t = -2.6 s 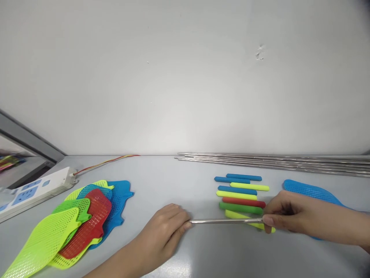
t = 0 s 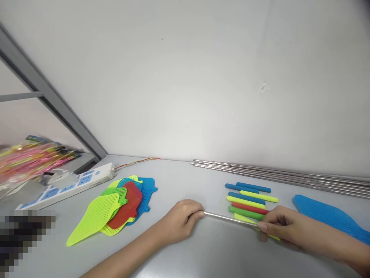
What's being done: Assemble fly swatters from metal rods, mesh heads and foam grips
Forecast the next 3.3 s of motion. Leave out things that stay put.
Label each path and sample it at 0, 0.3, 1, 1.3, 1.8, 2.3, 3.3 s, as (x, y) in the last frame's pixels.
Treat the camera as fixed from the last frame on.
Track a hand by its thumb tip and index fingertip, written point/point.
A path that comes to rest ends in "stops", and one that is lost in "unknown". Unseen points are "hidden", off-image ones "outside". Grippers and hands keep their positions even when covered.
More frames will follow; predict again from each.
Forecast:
right hand: (262, 227)/(265, 242) (261, 225)/(266, 242) (263, 227)/(265, 243) (267, 225)/(264, 240) (264, 219)/(265, 240) (259, 223)/(261, 244) (268, 232)/(267, 250)

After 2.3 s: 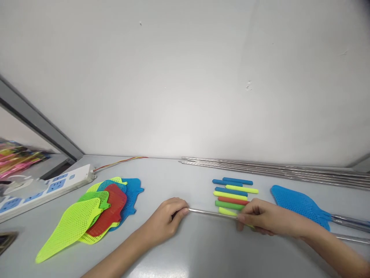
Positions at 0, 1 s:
left hand: (188, 209)/(188, 219) (188, 218)/(189, 225)
right hand: (240, 216)/(242, 234) (248, 224)/(247, 240)

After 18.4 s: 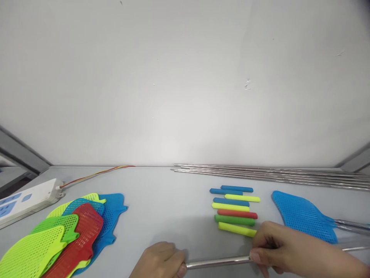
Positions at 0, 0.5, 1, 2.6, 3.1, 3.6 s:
silver metal rod: (231, 261) (230, 261) (231, 249) (233, 230) (241, 215) (252, 223)
right hand: (251, 251)/(261, 271) (247, 253)/(257, 276) (255, 245)/(260, 263) (278, 227)/(274, 229) (312, 202)/(306, 218) (340, 228)/(333, 232)

